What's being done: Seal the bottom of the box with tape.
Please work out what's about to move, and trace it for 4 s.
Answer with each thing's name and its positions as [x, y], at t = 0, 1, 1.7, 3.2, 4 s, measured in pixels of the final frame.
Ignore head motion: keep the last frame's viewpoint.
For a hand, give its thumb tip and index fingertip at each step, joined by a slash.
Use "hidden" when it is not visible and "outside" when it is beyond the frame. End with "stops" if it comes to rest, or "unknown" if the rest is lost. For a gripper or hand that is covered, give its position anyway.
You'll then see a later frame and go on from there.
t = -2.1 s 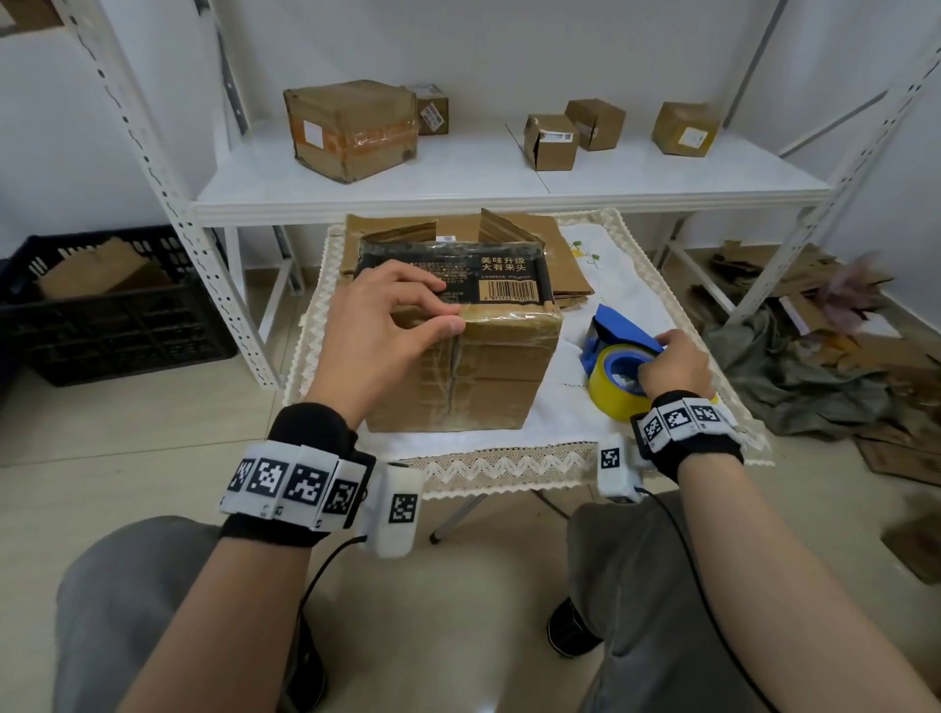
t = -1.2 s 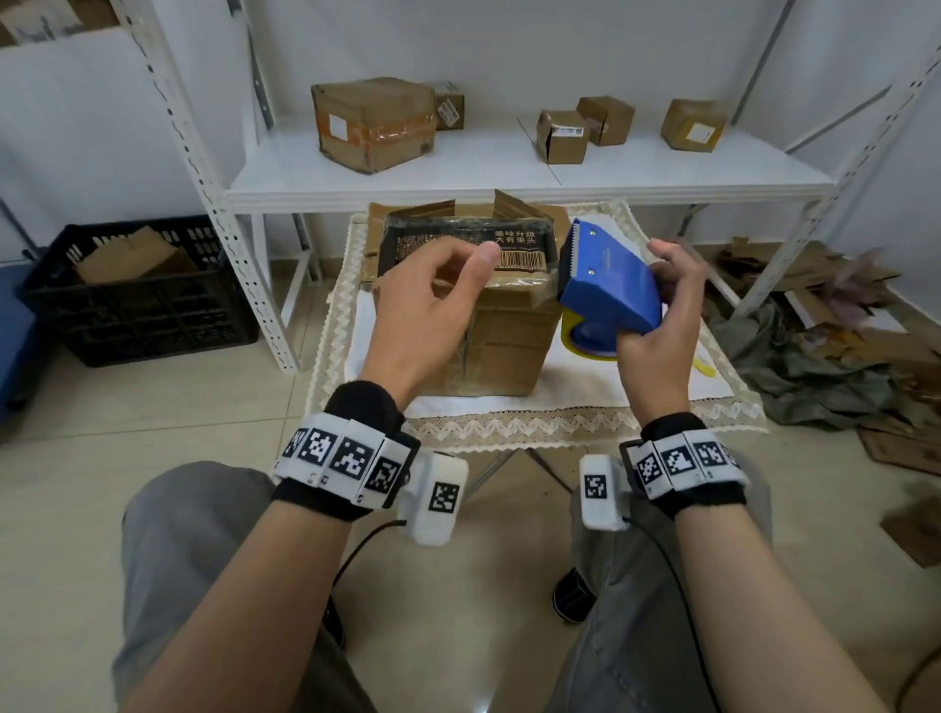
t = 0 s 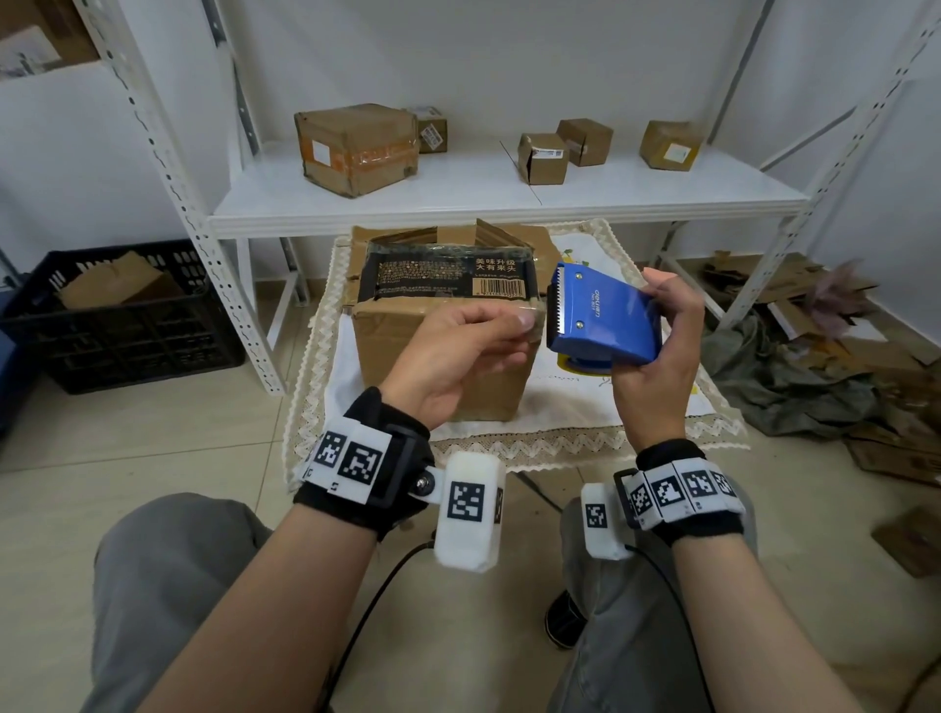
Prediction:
blue tape dispenser with yellowish roll: [601, 319] [588, 334] [594, 345] [611, 371] [611, 371]
strip of clear tape: hidden [521, 300] [483, 238] [547, 237] [497, 279]
left hand: [525, 323]/[528, 320] [505, 289]/[509, 299] [420, 134]/[408, 131] [560, 190]/[527, 176] [419, 233]/[417, 220]
right hand: [609, 332]/[643, 284] [595, 357]/[627, 293] [575, 371]/[617, 304] [654, 276]/[565, 289] [572, 317]/[595, 254]

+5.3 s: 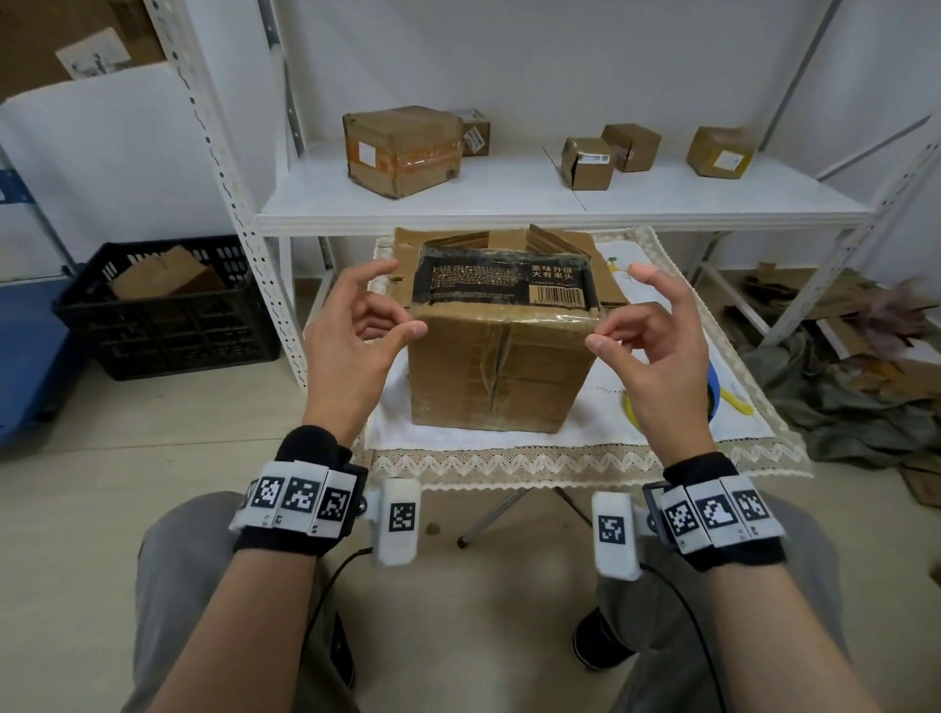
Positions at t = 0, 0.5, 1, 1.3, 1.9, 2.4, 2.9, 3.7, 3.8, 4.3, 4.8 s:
left hand: [424, 325]/[395, 265] [420, 324]/[381, 274] [428, 319]/[397, 275] [430, 318]/[408, 273] [445, 326]/[433, 268] [488, 325]/[466, 259] [492, 319]/[452, 255] [472, 299]/[444, 242] [474, 300]/[442, 241] [454, 295]/[423, 262] [444, 305]/[427, 273]
right hand: [590, 338]/[631, 273] [589, 336]/[641, 281] [590, 327]/[637, 279] [590, 328]/[628, 276] [589, 330]/[632, 252] [552, 320]/[593, 246] [549, 317]/[590, 235] [545, 307]/[580, 236] [548, 305]/[584, 235] [574, 300]/[612, 236] [593, 306]/[625, 250]

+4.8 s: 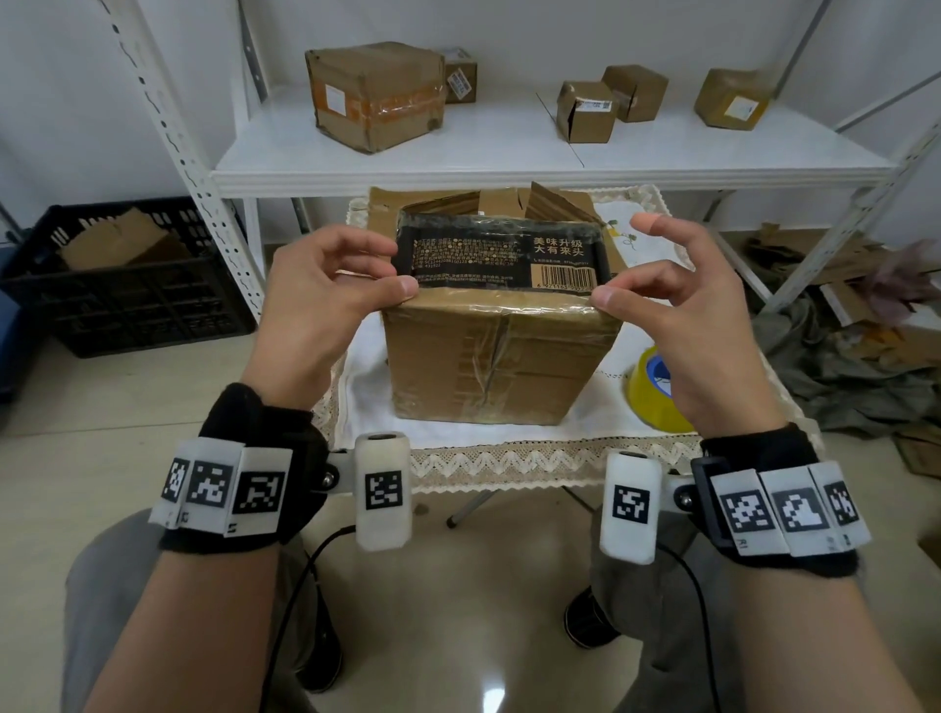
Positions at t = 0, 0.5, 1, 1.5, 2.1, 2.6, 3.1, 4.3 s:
strip of clear tape: [503, 301] [502, 301] [502, 304] [504, 303] [501, 300] [503, 300] [515, 302] [536, 305]
left hand: [417, 286]/[396, 247] [411, 288]/[396, 237] [414, 290]/[392, 228] [411, 283]/[393, 240] [415, 293]/[383, 255] [440, 298]/[418, 262] [512, 316]/[505, 263] [516, 305]/[506, 288]
right hand: [598, 287]/[639, 217] [592, 283]/[632, 222] [600, 301]/[622, 217] [607, 290]/[637, 237] [599, 304]/[643, 245] [567, 306]/[614, 242] [550, 309]/[593, 245] [604, 311]/[633, 233]

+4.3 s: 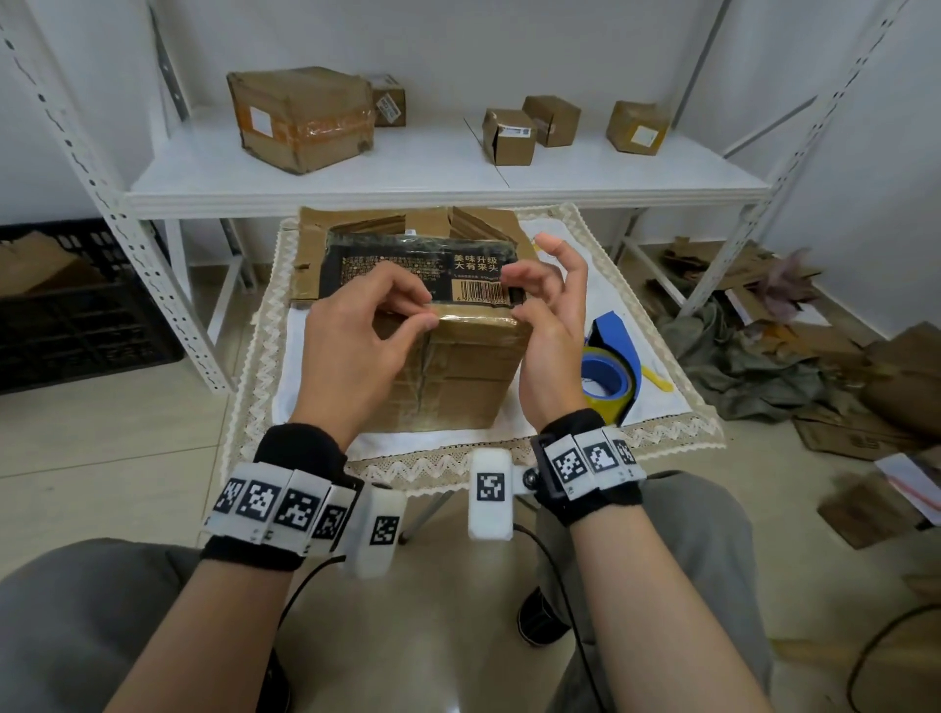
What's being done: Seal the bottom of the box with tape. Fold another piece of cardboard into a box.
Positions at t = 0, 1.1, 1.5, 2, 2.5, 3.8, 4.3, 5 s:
cardboard box with black printed sides: [434, 328] [392, 321] [403, 331] [409, 293] [429, 332] [590, 151] [615, 198] [576, 215]
left hand: [436, 315]/[425, 300] [400, 297]/[389, 267] [402, 287]/[385, 231] [309, 252]/[270, 223] [310, 264]/[344, 276] [459, 146]/[462, 189] [529, 219]/[525, 233] [503, 241]/[499, 254]
right hand: [519, 318]/[538, 247] [494, 347]/[461, 352] [510, 343]/[466, 344] [556, 321]/[496, 330] [544, 304]/[513, 295] [618, 174]/[611, 218] [618, 201]/[663, 255] [588, 220]/[589, 261]

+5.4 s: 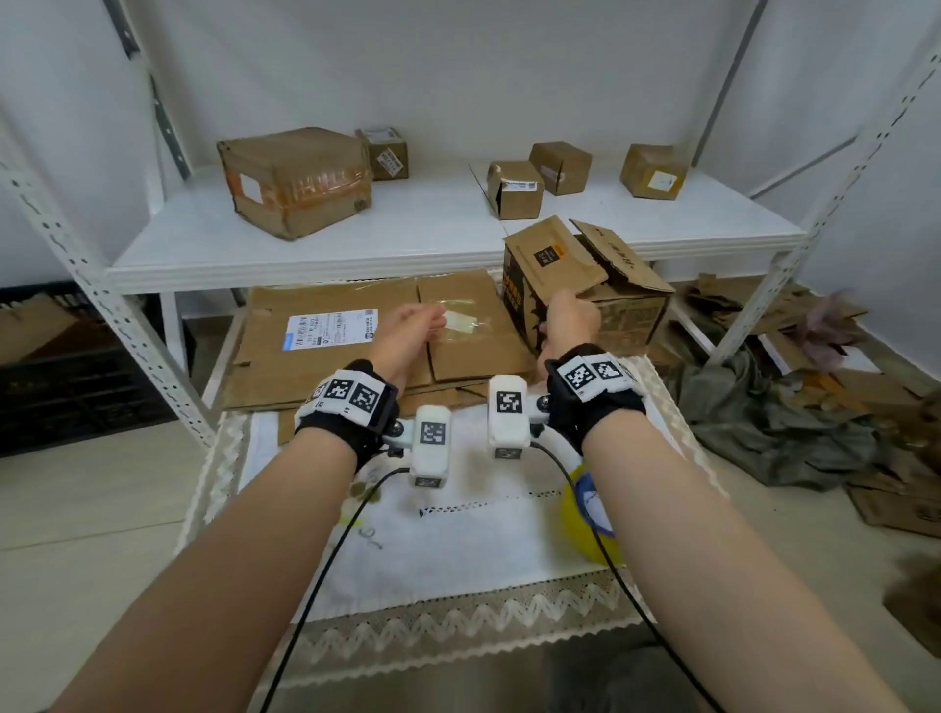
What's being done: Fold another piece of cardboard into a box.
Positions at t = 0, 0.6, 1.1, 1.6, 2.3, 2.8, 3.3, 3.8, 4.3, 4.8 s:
brown carton with white shipping label: [368, 337] [363, 338] [343, 346] [302, 329] [344, 391] [341, 402] [326, 395] [351, 418] [355, 424] [348, 433]
left hand: [440, 306]/[443, 310] [263, 355]/[247, 370] [202, 363]/[190, 390] [134, 392]/[134, 384] [184, 375]/[179, 358] [192, 353]/[180, 331] [40, 326]/[171, 304] [87, 348]/[184, 322] [212, 364]/[256, 352] [180, 380]/[227, 358]
right hand: [555, 305]/[550, 308] [475, 324]/[512, 334] [486, 342]/[534, 340] [454, 310]/[492, 322] [561, 295]/[515, 306] [533, 299]/[490, 305] [525, 303]/[473, 309] [567, 327]/[547, 320] [464, 348]/[485, 318] [473, 357]/[476, 324]

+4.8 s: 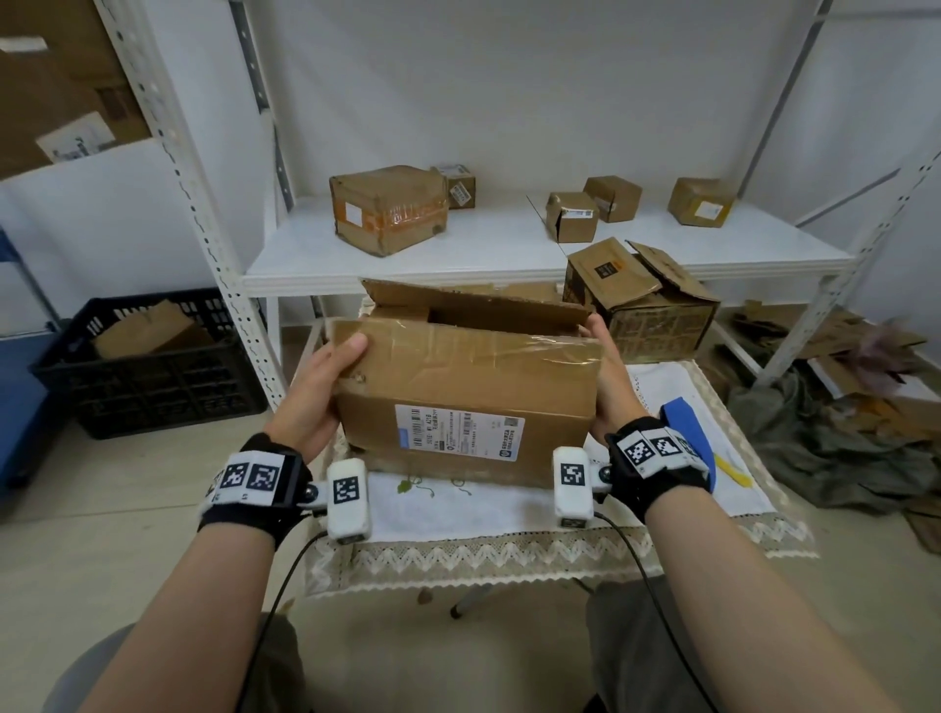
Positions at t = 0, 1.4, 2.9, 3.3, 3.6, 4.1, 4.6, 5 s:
brown carton with white shipping label: [470, 382] [486, 385] [501, 352] [497, 354] [514, 317] [505, 397] [501, 401] [483, 401]
left hand: [369, 333]/[379, 329] [503, 431]/[528, 321] [448, 280]/[440, 235] [435, 280]/[428, 238] [405, 293]/[421, 293] [365, 368]/[396, 375] [400, 372]/[389, 317] [362, 370]/[349, 324]
right hand: [556, 338]/[558, 314] [584, 365]/[559, 389] [544, 309]/[527, 320] [520, 319]/[538, 337] [420, 212]/[417, 252] [364, 341]/[387, 381] [592, 341]/[611, 311] [604, 364]/[593, 365]

